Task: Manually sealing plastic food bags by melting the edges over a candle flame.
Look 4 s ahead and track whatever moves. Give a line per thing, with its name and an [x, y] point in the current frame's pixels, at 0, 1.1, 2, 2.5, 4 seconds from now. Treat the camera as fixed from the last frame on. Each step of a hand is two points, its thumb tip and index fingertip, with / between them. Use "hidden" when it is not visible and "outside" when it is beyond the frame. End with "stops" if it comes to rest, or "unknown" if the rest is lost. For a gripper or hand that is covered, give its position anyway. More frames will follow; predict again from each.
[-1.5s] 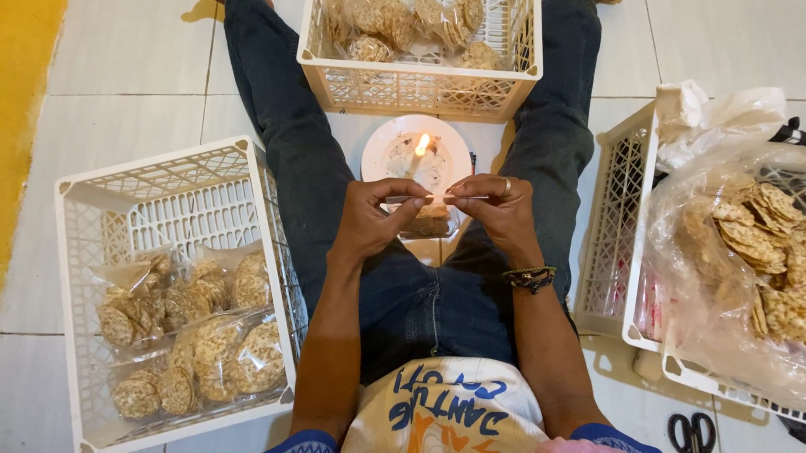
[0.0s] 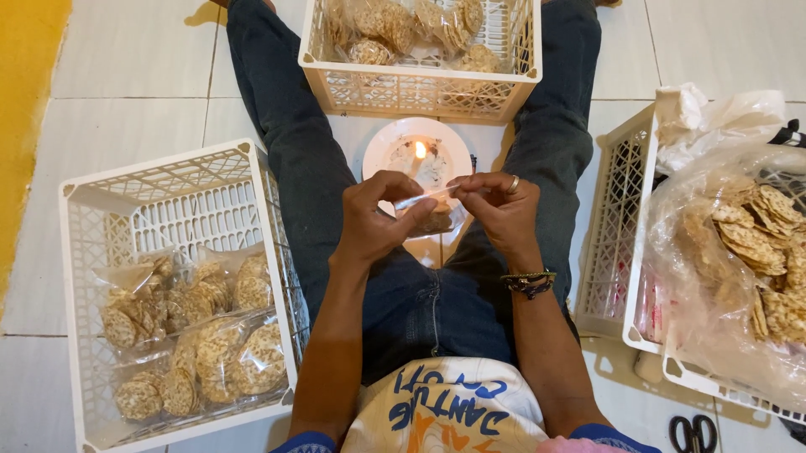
left hand: [431, 202]/[416, 187] [432, 203]/[442, 195] [422, 199]/[430, 196] [433, 203]/[440, 199] [431, 212]/[431, 207]
right hand: [457, 192]/[464, 187] [444, 205]/[446, 202] [465, 201]/[468, 199] [442, 210]/[446, 207] [437, 217]/[441, 214]

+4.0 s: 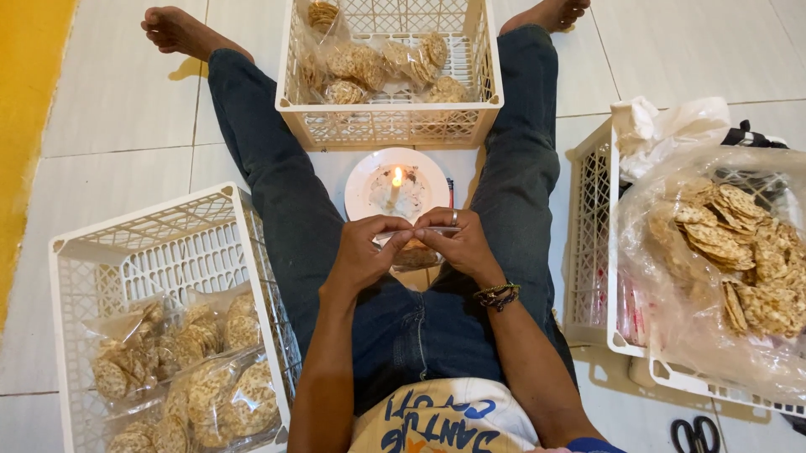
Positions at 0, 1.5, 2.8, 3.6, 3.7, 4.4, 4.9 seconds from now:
small clear plastic bag of round chips: [414, 253] [410, 252] [404, 253] [410, 255] [410, 255] [398, 242] [398, 249]
left hand: [409, 233]/[410, 229] [396, 239]/[395, 237] [391, 234]/[398, 227] [411, 237]/[407, 230] [411, 238]/[406, 231] [392, 223]/[390, 224] [394, 224]/[393, 226]
right hand: [417, 237]/[421, 234] [416, 237]/[418, 234] [411, 236]/[412, 233] [410, 236]/[411, 232] [411, 237]/[410, 233] [422, 222]/[423, 216] [408, 236]/[406, 219]

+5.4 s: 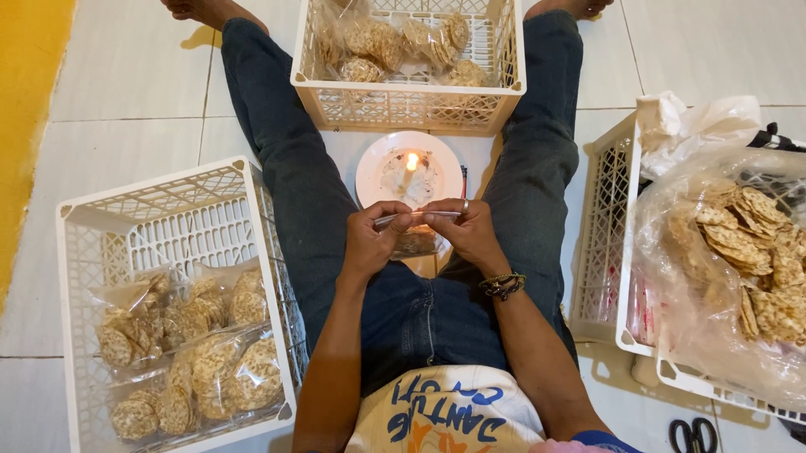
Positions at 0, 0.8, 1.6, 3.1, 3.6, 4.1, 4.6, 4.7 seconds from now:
right hand: [426, 220]/[425, 211] [437, 209]/[433, 197] [436, 210]/[435, 205] [434, 203]/[435, 192] [434, 206]/[436, 198] [422, 221]/[419, 215] stops

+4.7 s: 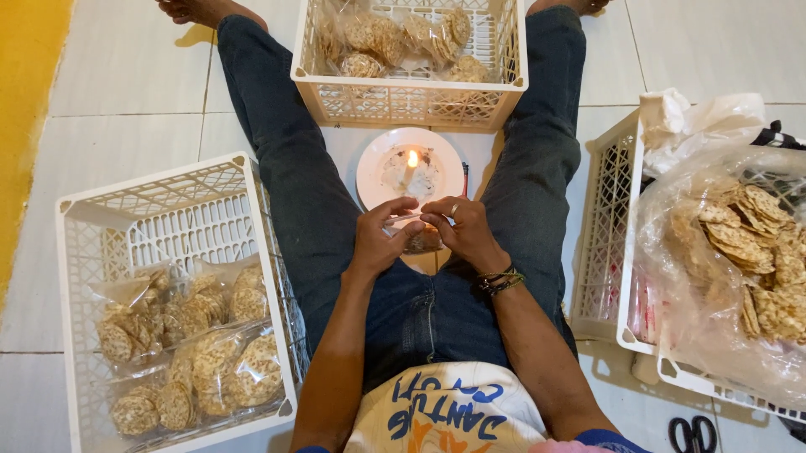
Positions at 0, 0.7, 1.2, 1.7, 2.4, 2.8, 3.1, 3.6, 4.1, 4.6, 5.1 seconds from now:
left hand: [426, 223]/[416, 200] [413, 215]/[411, 211] [413, 215]/[413, 211] [407, 218]/[404, 210] [399, 213]/[404, 208] [404, 212]/[408, 207] [401, 211]/[405, 209] [412, 215]/[415, 214] [418, 213]/[421, 205] [416, 217]/[414, 211] [418, 206]/[417, 202]
right hand: [425, 214]/[423, 211] [437, 215]/[436, 212] [422, 218]/[423, 207] [431, 212]/[434, 203] [430, 214]/[433, 204] [441, 207]/[441, 202] [434, 210]/[432, 201] [432, 207]/[437, 198] [428, 210]/[433, 196] [424, 214]/[427, 204] [430, 191]/[430, 192]

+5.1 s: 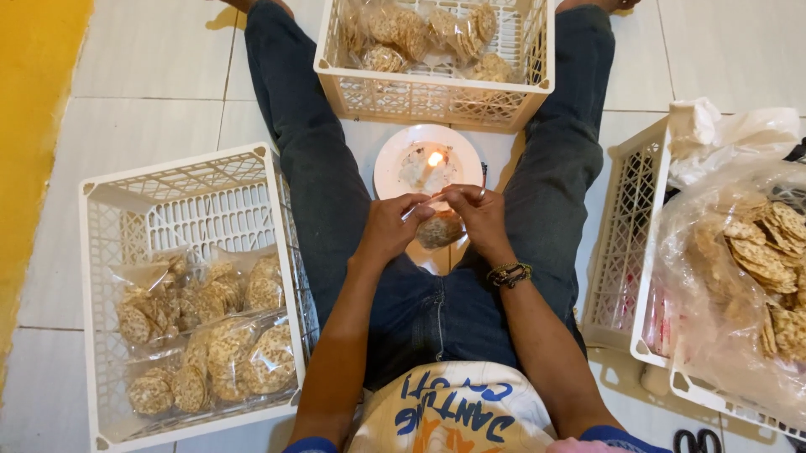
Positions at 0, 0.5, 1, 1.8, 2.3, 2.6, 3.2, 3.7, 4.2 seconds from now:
left hand: [431, 205]/[430, 201] [432, 187]/[430, 185] [443, 186]/[436, 188] [438, 184]/[431, 190] [436, 190]/[431, 193] [434, 192]/[431, 195] [435, 199]/[434, 202] stops
right hand: [444, 191]/[443, 192] [450, 177]/[450, 169] [441, 182]/[445, 182] [445, 174]/[445, 179] [449, 176]/[447, 181] [451, 178]/[451, 181] [455, 189]/[454, 190] stops

